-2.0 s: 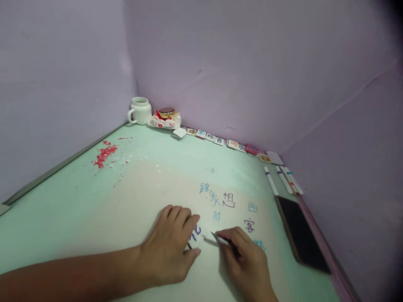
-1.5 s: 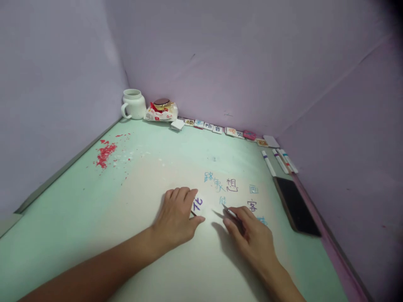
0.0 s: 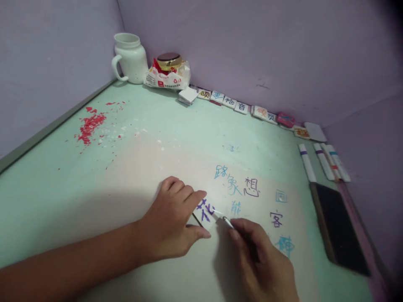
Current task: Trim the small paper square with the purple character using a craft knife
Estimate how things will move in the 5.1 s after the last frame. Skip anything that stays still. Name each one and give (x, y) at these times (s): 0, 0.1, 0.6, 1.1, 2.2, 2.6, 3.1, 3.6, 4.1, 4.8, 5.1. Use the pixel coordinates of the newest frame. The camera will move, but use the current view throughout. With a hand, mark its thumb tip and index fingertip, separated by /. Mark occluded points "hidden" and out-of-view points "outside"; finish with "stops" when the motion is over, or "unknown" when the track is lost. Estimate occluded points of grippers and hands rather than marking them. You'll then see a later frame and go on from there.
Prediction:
small white square with purple character: (205, 211) (205, 211) (205, 213) (205, 222) stops
silver craft knife: (236, 231) (236, 231) (235, 236) (234, 241) (229, 231) (227, 228) (223, 225) (220, 223) (220, 223) (222, 228) (232, 231)
left hand: (210, 232)/(206, 199) (207, 229)/(209, 196) (206, 225)/(208, 202) (203, 232)/(208, 210) stops
right hand: (237, 231)/(232, 226) (233, 232)/(227, 227) (234, 235)/(226, 228) (240, 246)/(227, 227) (233, 229)/(226, 228) (230, 227)/(227, 229) (227, 222)/(226, 230) (226, 222)/(225, 231) (226, 223)/(222, 228) (227, 229)/(219, 230) (222, 226)/(226, 234)

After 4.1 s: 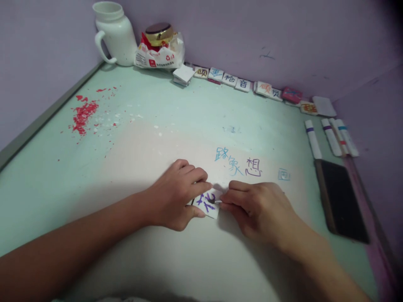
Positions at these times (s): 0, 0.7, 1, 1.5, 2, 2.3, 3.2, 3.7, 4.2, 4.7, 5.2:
small white square with purple character: (206, 201) (206, 202) (206, 202) (207, 199) (207, 203) (207, 203) (207, 202) (208, 202) (213, 204) (225, 193) (215, 206)
silver craft knife: (222, 202) (223, 207) (233, 209) (240, 215) (245, 217) (244, 221) (240, 226) (242, 221) (261, 204) (271, 210) (252, 226)
left hand: (204, 209)/(210, 192) (206, 211)/(210, 192) (205, 211)/(210, 192) (216, 225)/(207, 188) (206, 218)/(207, 195) (207, 215)/(202, 194) (212, 218)/(201, 195) (210, 218)/(204, 193) (211, 210)/(215, 190) (209, 197)/(209, 199) (200, 206)/(199, 208)
right hand: (227, 202)/(224, 207) (228, 208)/(221, 208) (224, 205)/(227, 212) (235, 210)/(234, 217) (237, 211)/(235, 216) (236, 216)/(232, 218) (231, 215)/(231, 226) (228, 214)/(233, 226) (243, 196)/(235, 196) (228, 203)/(229, 207) (218, 220)/(219, 220)

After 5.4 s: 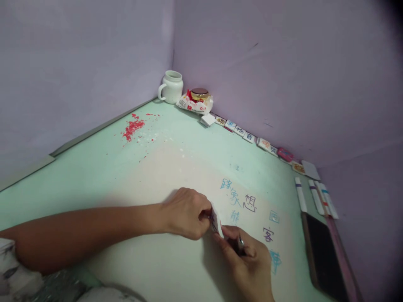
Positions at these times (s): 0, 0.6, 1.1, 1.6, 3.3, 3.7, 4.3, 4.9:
small white square with purple character: (215, 221) (215, 223) (218, 218) (207, 217) (213, 215) stops
silver craft knife: (241, 243) (238, 244) (245, 235) (238, 237) hidden (252, 244) (259, 253) (252, 243)
left hand: (202, 219)/(200, 223) (199, 219)/(202, 226) (205, 214)/(205, 220) (201, 190)/(211, 176) (206, 225)/(218, 206) (206, 224)/(217, 207) (205, 225)/(215, 208) (206, 225)/(215, 211)
right hand: (219, 234)/(216, 237) (215, 234)/(215, 239) (222, 223)/(229, 228) (221, 227)/(224, 256) unknown

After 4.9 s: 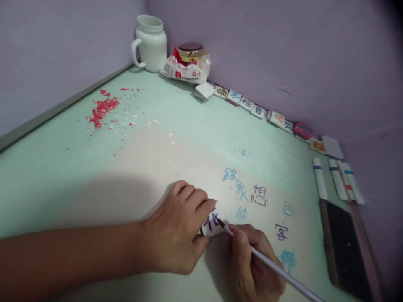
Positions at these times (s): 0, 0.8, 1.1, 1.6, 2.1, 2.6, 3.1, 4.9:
silver craft knife: (268, 261) (262, 259) (262, 260) (260, 260) (290, 264) (273, 261) (292, 264) hidden
left hand: (204, 231)/(215, 212) (205, 232)/(214, 211) (206, 233)/(214, 212) (205, 232)/(213, 212) (204, 234)/(213, 212) (205, 233)/(212, 213) (205, 235)/(214, 213) (192, 233)/(228, 207)
right hand: (235, 231)/(227, 234) (231, 232)/(223, 232) (229, 231)/(221, 231) (229, 230)/(221, 235) (244, 232)/(232, 240) (231, 231)/(223, 232) (245, 235)/(231, 242) unknown

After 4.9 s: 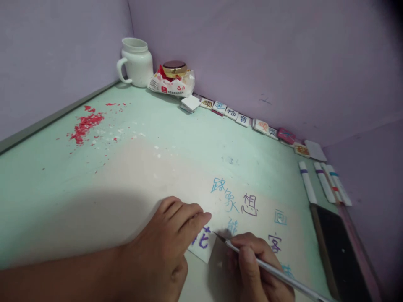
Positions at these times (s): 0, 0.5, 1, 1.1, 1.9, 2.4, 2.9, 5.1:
small white square with purple character: (201, 240) (205, 239) (205, 235) (205, 235) (205, 237) (206, 237) (206, 237) (207, 233)
silver craft knife: hidden (287, 258) (278, 246) (277, 246) (272, 241) (270, 240) (271, 242) (299, 254)
left hand: (179, 257)/(215, 224) (191, 253)/(214, 228) (198, 250)/(211, 227) (199, 250)/(211, 227) (199, 250)/(212, 227) (198, 251)/(211, 227) (199, 251)/(212, 226) (204, 249)/(216, 231)

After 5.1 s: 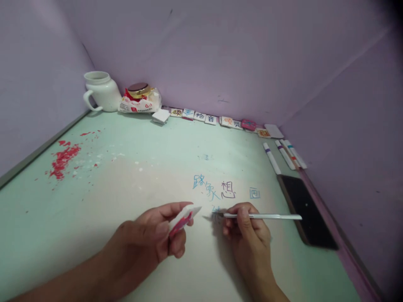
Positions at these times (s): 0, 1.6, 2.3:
small white square with purple character: (183, 221) (268, 213) (396, 226)
silver craft knife: (259, 216) (326, 263) outside
right hand: (241, 207)/(231, 217) (282, 224)/(287, 222) (399, 245)/outside

